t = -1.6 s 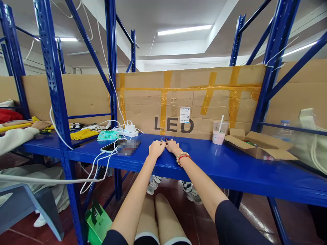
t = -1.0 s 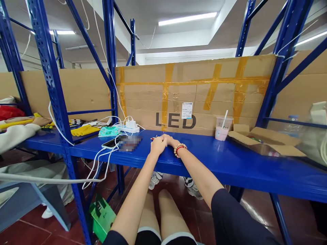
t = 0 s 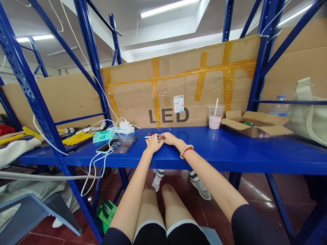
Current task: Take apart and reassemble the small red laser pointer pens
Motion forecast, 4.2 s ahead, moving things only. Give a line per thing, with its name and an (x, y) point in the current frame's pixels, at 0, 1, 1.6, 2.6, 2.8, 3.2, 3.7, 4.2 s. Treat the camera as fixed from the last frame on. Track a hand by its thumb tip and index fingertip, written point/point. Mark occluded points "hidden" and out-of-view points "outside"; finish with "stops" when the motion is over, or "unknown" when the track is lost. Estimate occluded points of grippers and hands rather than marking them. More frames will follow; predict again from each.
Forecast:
red laser pointer pen: (161, 138) (161, 141) (160, 140) (167, 138) (172, 135) (168, 132) hidden hidden
left hand: (160, 142)/(159, 137) (161, 141)/(160, 142) (160, 142)/(159, 141) (165, 139)/(165, 141) (170, 136)/(169, 139) (170, 128)/(169, 136) (170, 127)/(170, 136) (169, 127)/(167, 137)
right hand: (157, 141)/(157, 139) (161, 140)/(161, 140) (161, 141)/(160, 140) (166, 140)/(168, 142) (169, 135)/(171, 140) (168, 130)/(166, 128) (168, 129)/(165, 126) (170, 132)/(167, 128)

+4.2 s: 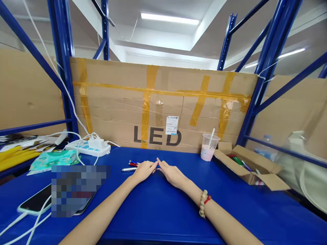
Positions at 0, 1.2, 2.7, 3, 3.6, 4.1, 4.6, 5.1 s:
red laser pointer pen: hidden (162, 173) (164, 179) (165, 178) (170, 171) (168, 171) (171, 163) (180, 170)
left hand: (158, 161)/(153, 174) (163, 175)/(161, 176) (164, 176)/(159, 177) (165, 175)/(160, 179) (166, 177)/(160, 179) (167, 174)/(164, 181) (169, 178)/(164, 181) (169, 177)/(164, 183)
right hand: (160, 170)/(155, 161) (162, 176)/(158, 168) (161, 186)/(164, 184) (162, 184)/(163, 182) (167, 173)/(167, 170) (167, 170)/(166, 166) (171, 165)/(169, 161) (178, 167)/(178, 165)

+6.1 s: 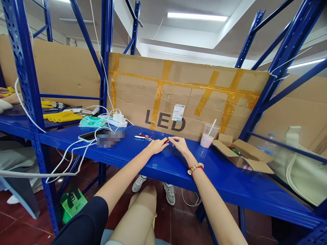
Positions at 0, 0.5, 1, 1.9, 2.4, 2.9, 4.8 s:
red laser pointer pen: (168, 141) (169, 139) (169, 140) (169, 139) (168, 142) (168, 146) (166, 149)
left hand: (169, 144)/(167, 142) (169, 141)/(169, 138) (169, 141)/(170, 138) (169, 141)/(170, 141) (170, 140)/(168, 146) (169, 147)/(169, 147) (161, 139)/(160, 140)

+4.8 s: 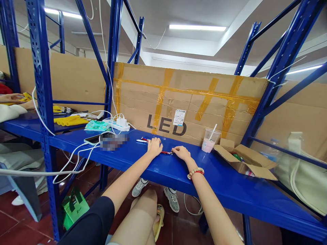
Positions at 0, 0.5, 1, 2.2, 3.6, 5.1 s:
blue laser pointer pen: (146, 139) (148, 139) (151, 140) (152, 141) (148, 139) (148, 139)
left hand: (162, 143)/(161, 144) (153, 145)/(151, 141) (160, 146)/(158, 143) (159, 142)/(160, 143) (165, 147)/(167, 148) (165, 147)/(166, 149)

